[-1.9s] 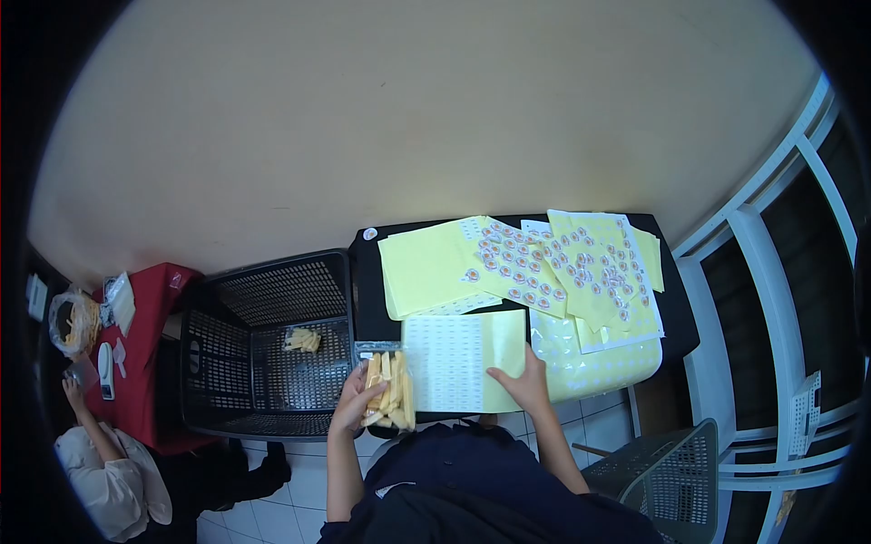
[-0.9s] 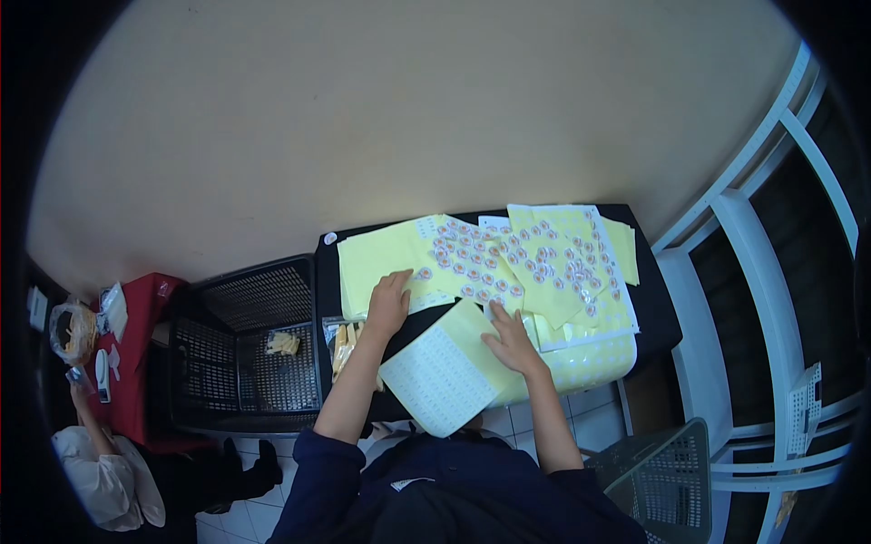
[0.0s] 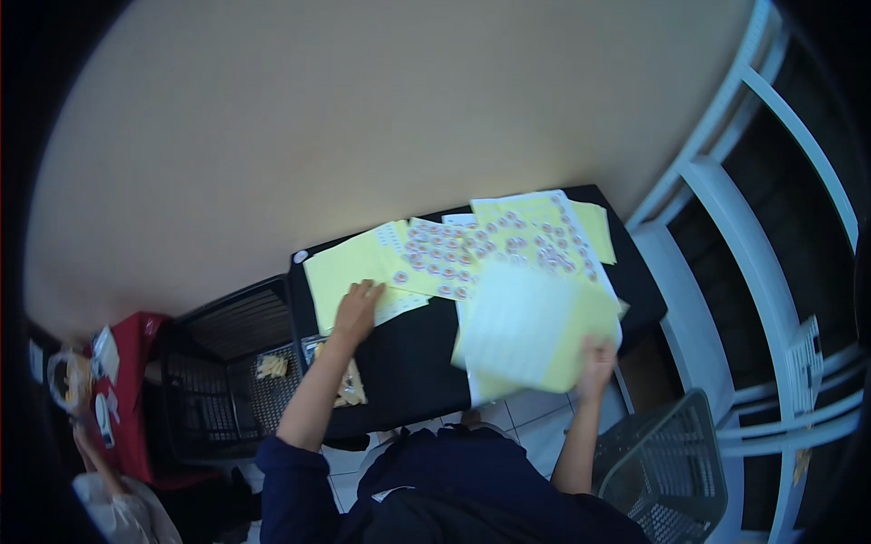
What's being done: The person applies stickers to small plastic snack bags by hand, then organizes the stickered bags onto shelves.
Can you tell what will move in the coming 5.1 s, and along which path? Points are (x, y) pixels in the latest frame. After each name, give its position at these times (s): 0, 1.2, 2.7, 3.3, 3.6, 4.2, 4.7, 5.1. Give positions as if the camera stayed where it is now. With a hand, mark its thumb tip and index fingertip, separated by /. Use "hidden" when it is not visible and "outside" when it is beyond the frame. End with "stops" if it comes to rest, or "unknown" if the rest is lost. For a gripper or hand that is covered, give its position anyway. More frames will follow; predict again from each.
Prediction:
partly used white label sheet with yellow strip: (538, 326) (550, 322) (430, 346) (410, 350) (414, 348) (445, 362) (368, 321) (367, 322)
full sheet of small white labels: (401, 305) (401, 305) (401, 305) (401, 305) (401, 305) (391, 308) (383, 293) (383, 297)
left hand: (367, 305)/(381, 286) (387, 328)/(372, 294) (340, 297)/(312, 271) (310, 285)/(314, 277) (334, 304)/(314, 288) (341, 289)/(323, 285) (333, 273)/(331, 267) (333, 276)/(333, 266)
right hand: (586, 339)/(585, 333) (598, 331)/(606, 314) (482, 348)/(481, 329) (454, 341)/(449, 328) (457, 342)/(451, 328) (493, 359)/(487, 345) (407, 317)/(415, 296) (382, 344)/(388, 326)

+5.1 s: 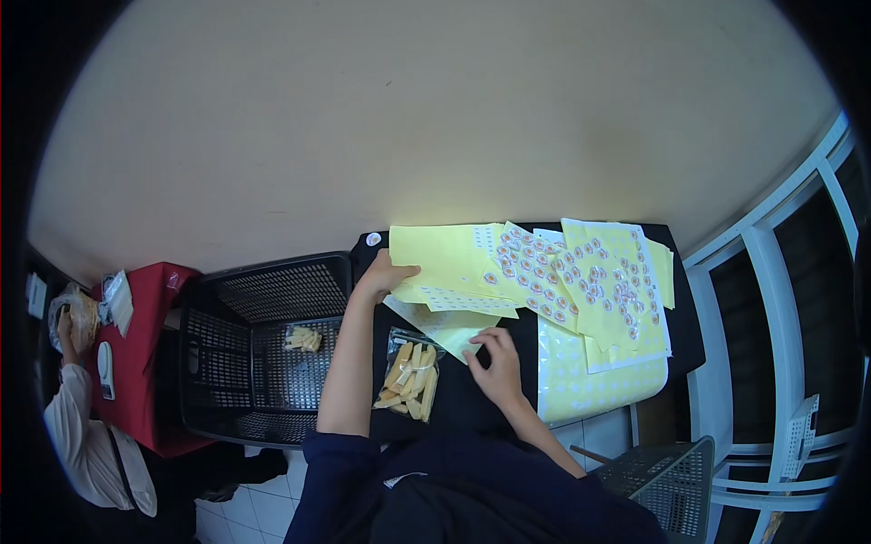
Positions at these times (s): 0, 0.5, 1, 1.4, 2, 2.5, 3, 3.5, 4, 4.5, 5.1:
clear bag of snack sticks: (410, 375) (410, 375) (410, 375) (416, 393) (454, 378) (448, 379) (432, 372) (432, 372) (432, 370) (431, 371) (434, 362)
partly used white label sheet with yellow strip: (449, 328) (474, 324) (510, 320) stops
full sheet of small white labels: (465, 302) (462, 309) (454, 321) stops
left hand: (418, 272)/(416, 259) (415, 277)/(412, 258) (395, 314)/(362, 298) (416, 401)/(403, 370) (462, 383)/(442, 359) (456, 387)/(433, 362) (424, 370)/(415, 347) (424, 369)/(414, 346) (425, 368)/(415, 345) (424, 368)/(414, 344) (423, 359)/(412, 339)
right hand: (467, 356)/(476, 339) (509, 336)/(497, 322) (436, 375)/(450, 362) (435, 395)/(442, 379) (560, 336)/(565, 321) (558, 297)/(567, 283) (562, 291)/(564, 286) (511, 264)/(504, 253) (507, 264)/(507, 261) (508, 262)/(502, 260) (523, 263)/(515, 244)

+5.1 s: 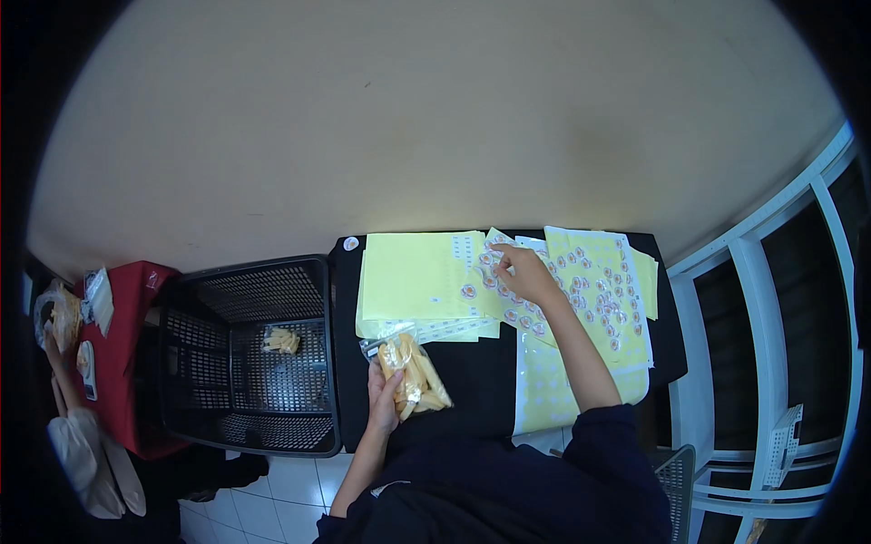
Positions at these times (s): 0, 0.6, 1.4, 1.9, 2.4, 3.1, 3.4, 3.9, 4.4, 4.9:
clear bag of snack sticks: (410, 373) (448, 342) (458, 369) (461, 368) (459, 350) (470, 338) (465, 338) (460, 341) (468, 353) (572, 404)
single round pink sticker: (498, 267) (462, 341) (465, 365) (471, 367) (464, 354) (477, 348) (470, 348) (465, 349) (473, 362) (571, 413)
left hand: (399, 370)/(388, 348) (438, 323)/(434, 306) (457, 353)/(454, 322) (455, 350)/(455, 323) (459, 342)/(445, 317) (479, 348)/(454, 307) (472, 356)/(447, 308) (460, 341)/(444, 310) (477, 358)/(455, 322) (574, 401)/(571, 375)
right hand: (503, 273)/(495, 253) (466, 338)/(450, 310) (469, 354)/(452, 314) (476, 350)/(457, 316) (483, 337)/(509, 293) (484, 342)/(518, 300) (480, 338)/(516, 300) (475, 355)/(513, 303) (494, 369)/(524, 320) (572, 424)/(579, 403)

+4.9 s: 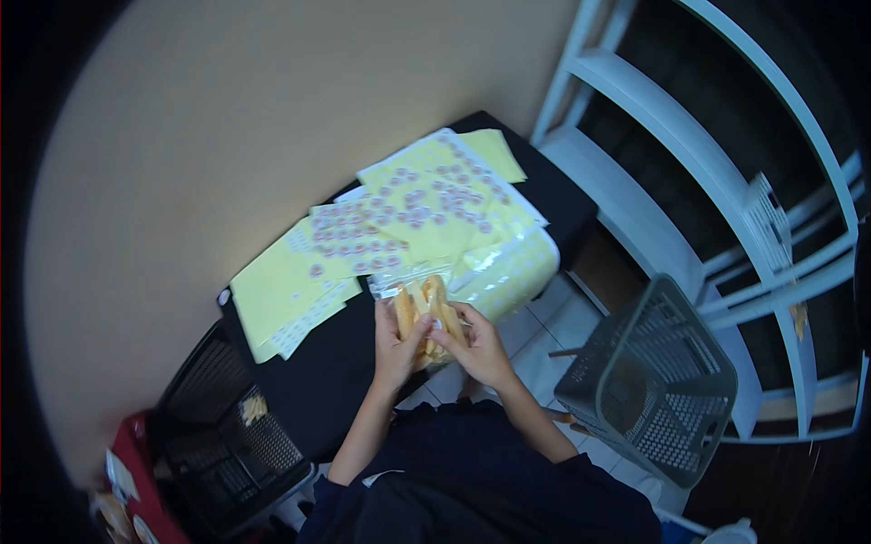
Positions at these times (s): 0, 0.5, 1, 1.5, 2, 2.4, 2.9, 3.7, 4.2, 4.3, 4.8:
clear bag of snack sticks: (422, 313) (676, 323) (604, 399) hidden hidden hidden hidden hidden hidden hidden hidden
yellow sheet of round pink stickers: (351, 241) (351, 241) (351, 241) (351, 241) (351, 241) (345, 232) (341, 232) (322, 239) stops
single round pink sticker: (429, 322) (678, 329) hidden hidden hidden hidden hidden hidden hidden hidden hidden
left hand: (417, 310)/(402, 286) (532, 288)/(509, 260) (434, 306)/(419, 291) (286, 337)/(273, 330) (288, 328)/(268, 314) (291, 329)/(269, 315) (293, 329)/(273, 308) (303, 328)/(275, 308) (305, 306)/(283, 290) (297, 303)/(282, 289) (297, 302)/(282, 285)
right hand: (435, 332)/(438, 307) (678, 334)/(680, 328) (619, 392)/(617, 394) (625, 259)/(624, 251) (347, 299)/(341, 282) (345, 286)/(342, 257) (340, 285)/(340, 243) (327, 295)/(325, 272) (317, 277)/(320, 263) (308, 274)/(310, 254) (317, 285)/(314, 274)

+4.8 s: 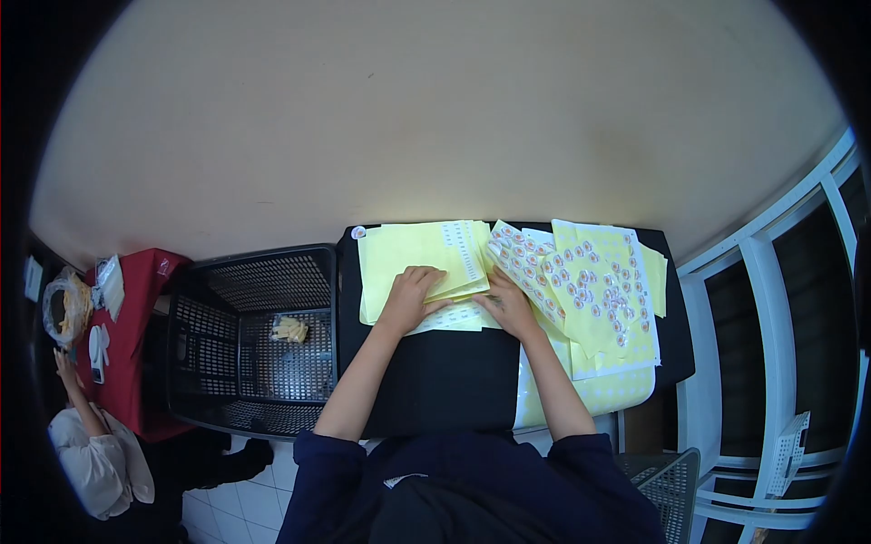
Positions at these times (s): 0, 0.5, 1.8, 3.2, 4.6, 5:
full sheet of small white labels: hidden hidden (436, 303) (431, 373) (464, 268) (467, 287)
left hand: (447, 300)/(443, 274) (434, 293)/(453, 265) (424, 270)/(449, 251) (418, 277)/(442, 261) (429, 283)/(447, 260) (435, 320)/(446, 274)
right hand: (476, 299)/(476, 285) (485, 279)/(487, 274) (476, 326)/(485, 319) (467, 396)/(489, 361) (489, 256)/(494, 246) (453, 342)/(451, 324)

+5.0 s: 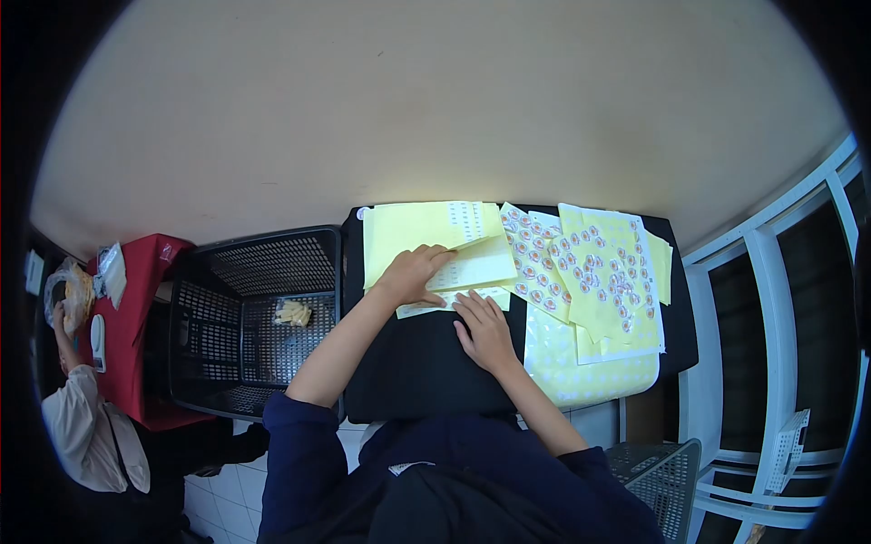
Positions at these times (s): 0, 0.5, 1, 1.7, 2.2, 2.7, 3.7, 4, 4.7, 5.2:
yellow sheet of round pink stickers: (535, 261) (535, 261) (535, 261) (535, 261) (535, 261) (541, 257) (536, 237) (513, 248) stops
full sheet of small white labels: (446, 301) (454, 304) (451, 320) (439, 360) stops
left hand: (441, 301)/(453, 254) (441, 302)/(453, 253) (445, 312)/(451, 256) (443, 293)/(451, 253) (446, 297)/(462, 271) (450, 300)/(455, 267) (451, 293)/(450, 263) (438, 281)/(434, 251) (397, 269)/(373, 242) (355, 335)/(339, 318)
right hand: (459, 323)/(458, 305) (458, 337)/(453, 318) (455, 364)/(468, 327) (479, 418)/(463, 400) (467, 405)/(471, 366) (505, 324)/(516, 301) (545, 284)/(547, 277) (522, 298)/(521, 289) (530, 293)/(530, 284) (437, 366)/(437, 343)

